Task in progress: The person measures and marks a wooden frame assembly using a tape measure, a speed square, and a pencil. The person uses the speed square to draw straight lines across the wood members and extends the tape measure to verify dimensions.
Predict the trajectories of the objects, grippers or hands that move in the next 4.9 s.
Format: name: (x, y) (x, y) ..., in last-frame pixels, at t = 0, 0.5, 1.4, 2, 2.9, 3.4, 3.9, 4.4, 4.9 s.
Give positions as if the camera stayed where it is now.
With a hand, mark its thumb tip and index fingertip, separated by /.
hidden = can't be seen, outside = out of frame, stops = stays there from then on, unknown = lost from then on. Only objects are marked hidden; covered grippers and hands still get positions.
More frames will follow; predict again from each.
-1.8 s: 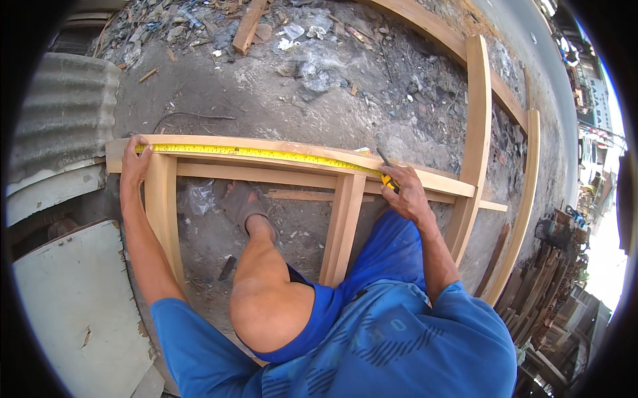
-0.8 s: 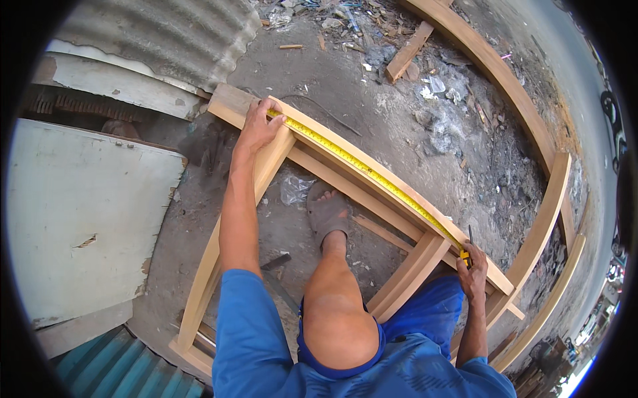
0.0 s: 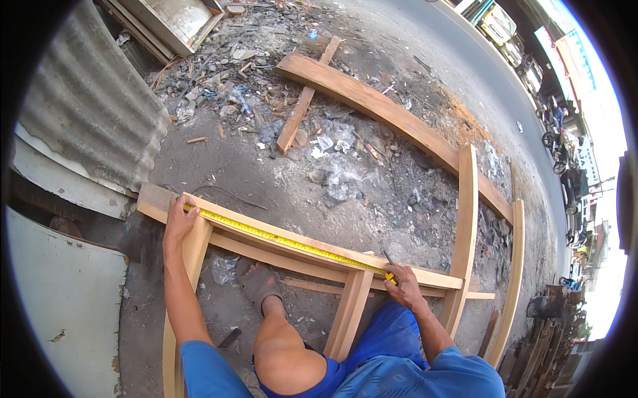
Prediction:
yellow tape measure: (391, 278) (381, 278) (380, 277) (379, 276) (383, 275) (382, 278) (383, 278) (397, 277) (419, 275)
dark pencil: (389, 259) (385, 257) (387, 256) (386, 256) (384, 255) (380, 259) (380, 259) (394, 257) (417, 259)
left hand: (190, 213)/(184, 207) (191, 212)/(184, 207) (192, 213)/(187, 208) (192, 211)/(187, 208) (180, 212)/(175, 211) (178, 212)/(175, 211) (177, 210)/(173, 208) (305, 243)/(306, 238) (340, 260)/(341, 258)
right hand: (383, 281)/(383, 268) (387, 281)/(385, 268) (388, 279)/(387, 266) (388, 278)/(386, 266) (380, 280)/(381, 264) (379, 284)/(379, 269) (380, 283)/(379, 268) (392, 281)/(392, 266) (415, 279)/(414, 268)

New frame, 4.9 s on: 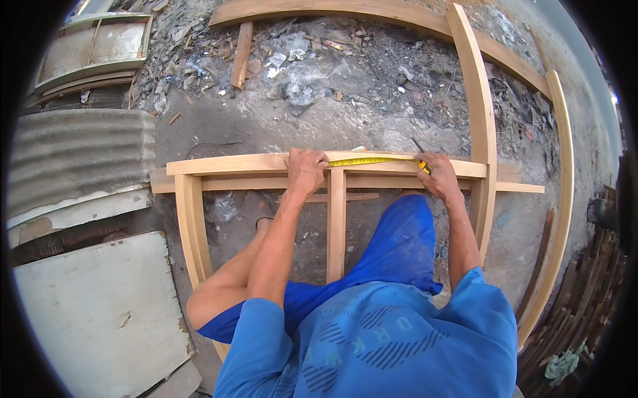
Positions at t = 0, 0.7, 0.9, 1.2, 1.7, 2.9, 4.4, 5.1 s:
yellow tape measure: (424, 166) (376, 195) (381, 200) (361, 215) (368, 206) (341, 180) (375, 211) (359, 218)
dark pencil: (419, 147) (387, 181) (393, 184) (444, 176) (433, 183) (437, 182) (390, 196) (367, 199)
left hand: (324, 163)/(325, 161) (388, 204)/(374, 180) (392, 207)/(378, 183) (377, 217)/(374, 207) (383, 212)/(376, 202) (353, 188)/(356, 171) (378, 207)/(366, 198) (333, 162)/(317, 143)
right hand: (421, 172)/(419, 159) (379, 188)/(377, 186) (384, 192)/(383, 192) (441, 177)/(437, 176) (427, 183)/(420, 187) (443, 180)/(437, 179) (380, 197)/(372, 201) (356, 201)/(354, 208)

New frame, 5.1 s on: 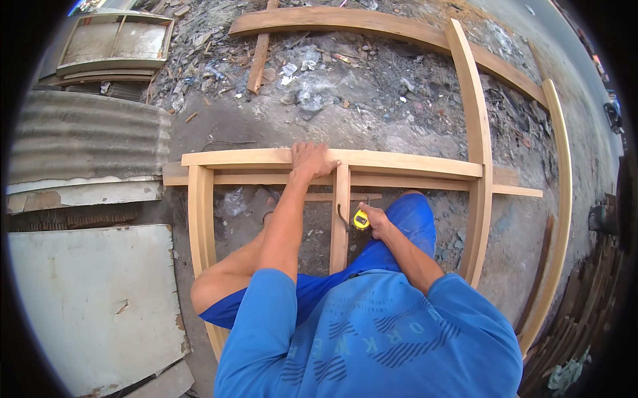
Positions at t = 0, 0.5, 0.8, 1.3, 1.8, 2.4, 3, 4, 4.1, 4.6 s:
dark pencil: (368, 201) (364, 206) (360, 211) (362, 209) (369, 200) (366, 198) (363, 204) (380, 183) (382, 184) (373, 190)
left hand: (336, 162)/(322, 145) (329, 171)/(323, 150) (332, 169)/(325, 150) (330, 169)/(324, 151) (330, 168)/(325, 147) (329, 170)/(323, 149) (333, 170)/(321, 152) (313, 186)/(311, 196) (308, 185)/(305, 195) (343, 167)/(328, 177)
right hand: (358, 203)/(356, 210) (353, 210)/(356, 215) (354, 216)/(362, 219) (357, 213)/(365, 213) (362, 204)/(367, 208) (362, 202)/(362, 209) (358, 212)/(366, 213) (378, 188)/(384, 192) (380, 188)/(387, 193) (373, 195)/(380, 195)

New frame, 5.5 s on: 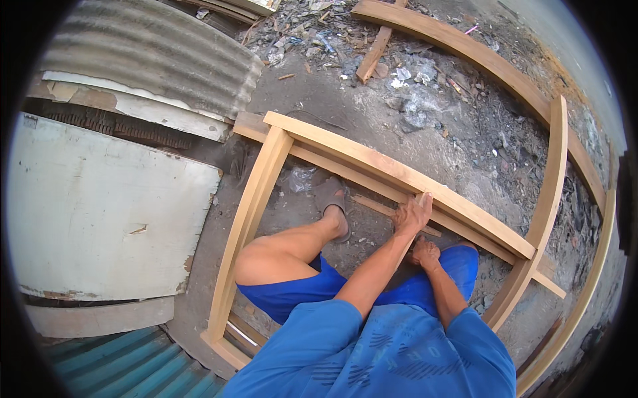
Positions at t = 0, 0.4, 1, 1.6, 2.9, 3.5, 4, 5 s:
yellow tape measure: (435, 244) (443, 238) (366, 201) (383, 190) (417, 242) (403, 231) (431, 233) (402, 189)
dark pencil: (443, 225) (444, 225) (393, 184) (394, 192) (432, 239) (491, 236) (492, 243) (499, 238)
left hand: (431, 195)/(413, 198) (416, 208)/(398, 208) (368, 202)/(376, 192) (380, 195)/(385, 185) (422, 238)/(418, 218) (407, 239)/(410, 220) (437, 244)/(436, 227) (402, 206)/(414, 192)
right hand: (414, 253)/(422, 242) (431, 245)/(446, 225) (374, 195)/(383, 178) (384, 196)/(382, 191) (429, 239)/(422, 242) (481, 233)/(480, 239) (485, 235)/(479, 239) (492, 231)/(489, 236)

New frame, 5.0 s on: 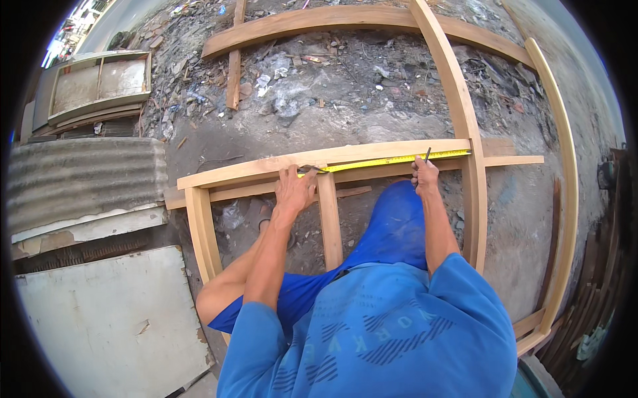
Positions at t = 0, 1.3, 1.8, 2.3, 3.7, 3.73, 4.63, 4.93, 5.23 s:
dark pencil: (428, 156) (425, 155) (425, 155) (425, 155) (421, 155) stops
left hand: (311, 189)/(314, 171) (301, 185)/(303, 168) (300, 185)/(303, 168) (300, 184)/(303, 167) (301, 184)/(303, 168) (301, 185)/(303, 168) (297, 186)/(299, 168) (303, 185)/(305, 168) (303, 187)/(306, 170)

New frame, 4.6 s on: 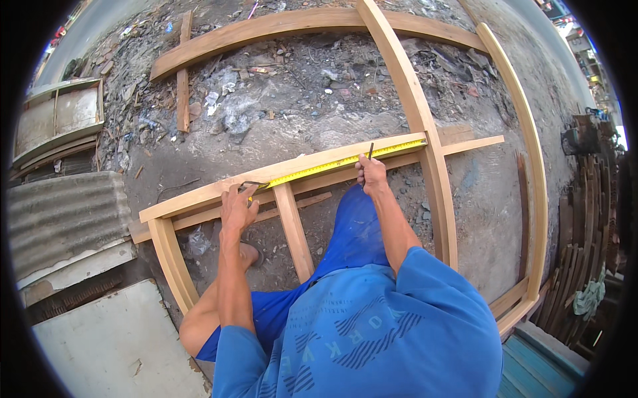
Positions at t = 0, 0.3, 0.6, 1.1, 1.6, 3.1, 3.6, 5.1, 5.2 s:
yellow tape measure: (248, 196) (251, 195) (254, 194) (253, 191) (253, 192) (253, 192) (334, 217) (320, 200) (323, 197)
dark pencil: (370, 152) (375, 152) (375, 152) (373, 151) (373, 152) (361, 141) (294, 209) (339, 177) (342, 174)
left hand: (255, 204)/(255, 186) (261, 203)/(260, 185) (262, 204)/(262, 187) (263, 202)/(262, 184) (263, 202)/(262, 185) (261, 198)/(258, 178) (279, 200)/(285, 201) (333, 207)/(312, 185) (337, 203)/(316, 182)
right hand: (360, 152)/(360, 162) (364, 151)/(363, 160) (364, 153)/(364, 160) (363, 153)/(364, 160) (362, 156)/(364, 161) (350, 145)/(350, 150) (335, 190)/(329, 192) (329, 179)/(324, 181) (330, 176)/(324, 178)

